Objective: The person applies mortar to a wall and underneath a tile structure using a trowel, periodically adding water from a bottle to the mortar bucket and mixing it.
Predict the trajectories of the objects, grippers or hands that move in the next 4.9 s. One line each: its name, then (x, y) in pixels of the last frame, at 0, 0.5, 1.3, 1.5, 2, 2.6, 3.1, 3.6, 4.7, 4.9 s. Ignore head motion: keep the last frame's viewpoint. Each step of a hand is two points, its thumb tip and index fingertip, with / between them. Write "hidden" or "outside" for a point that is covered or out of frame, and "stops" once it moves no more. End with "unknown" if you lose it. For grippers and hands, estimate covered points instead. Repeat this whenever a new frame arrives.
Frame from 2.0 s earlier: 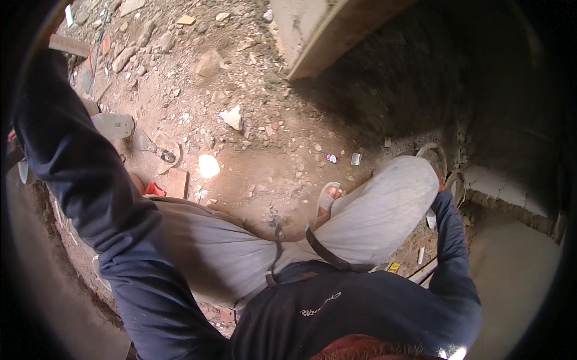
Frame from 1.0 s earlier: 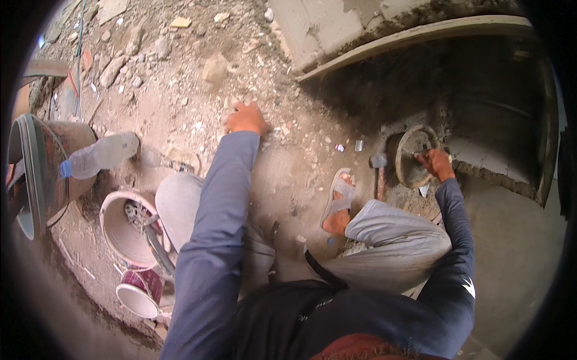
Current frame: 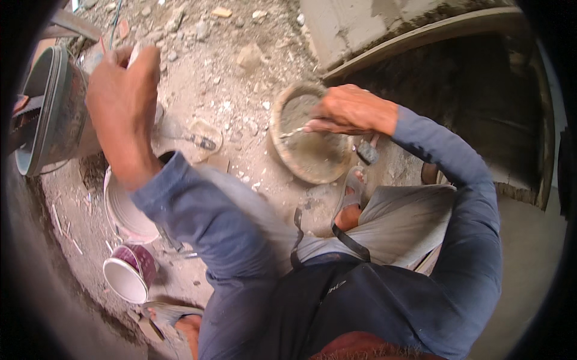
mortar bucket: (311, 133) (237, 77) (233, 80) stops
wooden-handled trowel: (316, 121) (247, 49) (212, 52) (212, 52) (251, 71) (298, 58) (314, 37) (322, 39) (292, 55) (272, 54)
plastic water bottle with blue cap: (157, 113) (157, 113) (157, 113) (157, 113) (157, 113) (120, 93) (148, 91) (150, 101) (56, 199) (60, 206)
white rubble fragment: (137, 54) (121, 69) (110, 185) (177, 276) hidden hidden hidden hidden hidden hidden
left hand: (146, 53)/(130, 54) (120, 73)/(108, 71) (118, 194)/(100, 176) (184, 280)/(170, 271) (128, 140)/(94, 139) (138, 92)/(115, 93) (149, 96)/(141, 76) (152, 93)/(153, 77) (65, 173)/(49, 184) (67, 194)/(55, 209)
right hand: (313, 129)/(336, 118) (245, 101)/(254, 96) (383, 122)/(383, 121) (322, 93)/(317, 86) (265, 76)/(278, 69) (321, 97)/(327, 95) (330, 77)/(328, 79) (337, 84)/(333, 83) (336, 73)/(332, 54) (292, 62)/(293, 50)

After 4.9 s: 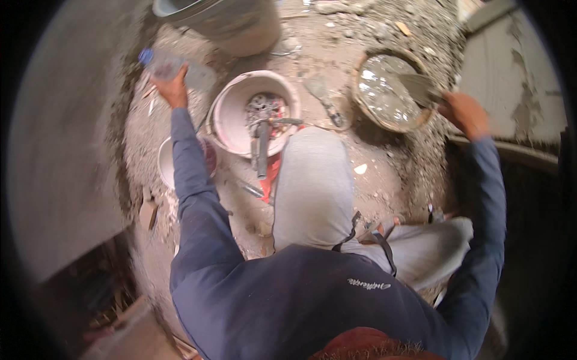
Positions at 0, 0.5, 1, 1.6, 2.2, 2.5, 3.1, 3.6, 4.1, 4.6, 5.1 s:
wooden-handled trowel: (427, 93) (416, 70) (414, 61) (407, 120) (410, 89) (408, 68) (408, 84) (393, 117) (418, 99) (453, 92) (452, 59)
plastic water bottle with blue cap: (177, 70) (186, 84) (188, 85) (194, 77) (189, 84) (195, 75) (193, 76) (195, 77) (188, 82) (186, 87) (181, 91)
left hand: (183, 69)/(160, 71) (190, 81)/(172, 84) (200, 82)/(180, 80) (203, 82)/(185, 80) (203, 81)/(185, 79) (206, 79)/(187, 78) (208, 76)/(189, 77) (207, 79)/(187, 78) (206, 80)/(186, 80) (199, 85)/(180, 85) (192, 91)/(175, 89)
right hand: (438, 109)/(443, 100) (429, 74)/(432, 78) (433, 65)/(438, 70) (402, 125)/(409, 125) (417, 101)/(419, 105) (423, 76)/(427, 79) (418, 93)/(419, 96) (390, 124)/(394, 129) (421, 118)/(425, 116) (444, 100)/(450, 105) (444, 69)/(450, 69)

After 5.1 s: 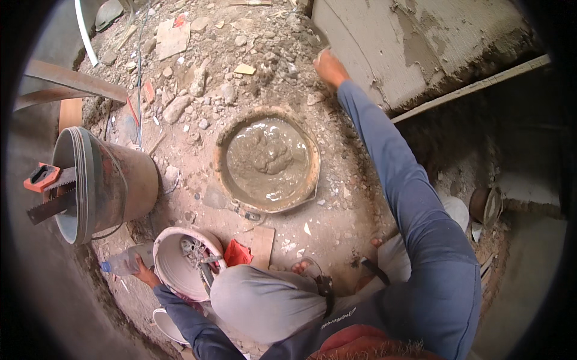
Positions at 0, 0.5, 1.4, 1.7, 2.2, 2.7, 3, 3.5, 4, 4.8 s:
wooden-handled trowel: (322, 47) (321, 36) (333, 45) (298, 66) (306, 93) (290, 155) (297, 149) (287, 133) (296, 141) (291, 173)
plastic water bottle with blue cap: (129, 261) (127, 249) (129, 250) (128, 253) (128, 247) (130, 244) stops
left hand: (137, 251)/(125, 254) (135, 247)/(125, 250) (135, 247)/(125, 249) (137, 246)/(126, 248) (136, 240)/(124, 243) (138, 238)/(127, 243) (138, 239)/(127, 243) (140, 240)/(128, 246) (139, 238)/(128, 243) (138, 235)/(125, 240)
right hand: (320, 64)/(327, 58) (310, 49)/(318, 46) (322, 62)/(331, 61) (297, 94)/(302, 85) (344, 107)/(341, 89) (315, 163)/(330, 152) (299, 150)/(315, 139) (299, 114)/(309, 112) (312, 139)/(325, 135) (289, 174)/(314, 174)

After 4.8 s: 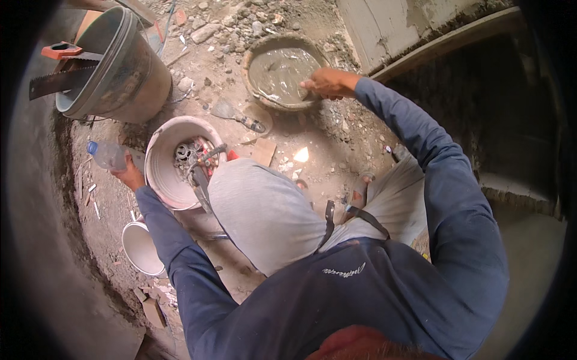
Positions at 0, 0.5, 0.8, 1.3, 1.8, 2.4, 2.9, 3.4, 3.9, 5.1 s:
wooden-handled trowel: (305, 88) (316, 63) (350, 65) (382, 77) (325, 57) (308, 68) (413, 60) (308, 62) (303, 79) (293, 83)
right hand: (304, 86)/(323, 94) (331, 87)/(340, 85) (358, 82)/(365, 86) (388, 69)/(386, 78) (345, 65)/(346, 58) (330, 87)/(338, 82) (416, 58)/(415, 67) (325, 69)/(329, 61) (323, 97)/(329, 90) (310, 90)/(313, 84)

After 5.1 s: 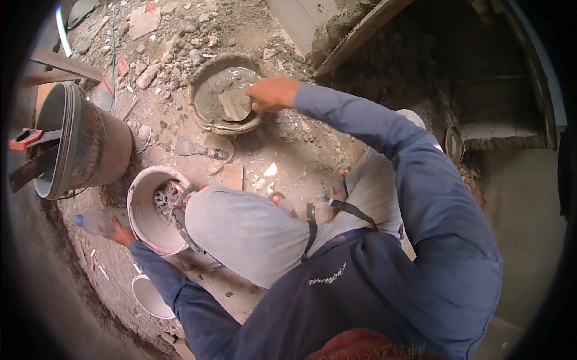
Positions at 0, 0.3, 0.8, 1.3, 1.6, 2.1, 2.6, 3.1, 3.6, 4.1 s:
wooden-handled trowel: (238, 103) (256, 91) (334, 69) (312, 72) (333, 50) (321, 29) (352, 19) (233, 92) (255, 96) (326, 56)
right hand: (256, 106)/(258, 98) (272, 109)/(278, 96) (337, 66)/(338, 75) (312, 80)/(317, 86) (338, 58)/(345, 67) (340, 49)/(349, 57) (370, 29)/(368, 31) (250, 103)/(251, 99) (270, 113)/(273, 105) (373, 67)/(373, 86)

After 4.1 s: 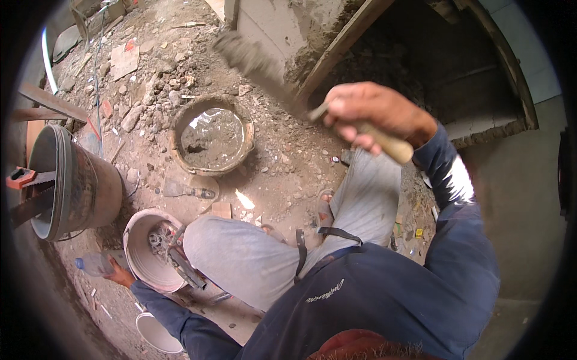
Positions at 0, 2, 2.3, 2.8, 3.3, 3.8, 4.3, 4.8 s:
wooden-handled trowel: (288, 97) (250, 53) (218, 115) (226, 134) (224, 120) (248, 56) (223, 144) (237, 103)
right hand: (333, 102)/(336, 119) (261, 59)/(266, 62) (234, 116)/(237, 113) (250, 141)/(254, 135) (251, 118)/(257, 127) (266, 66)/(271, 63) (240, 146)/(244, 144) (264, 121)/(273, 108)

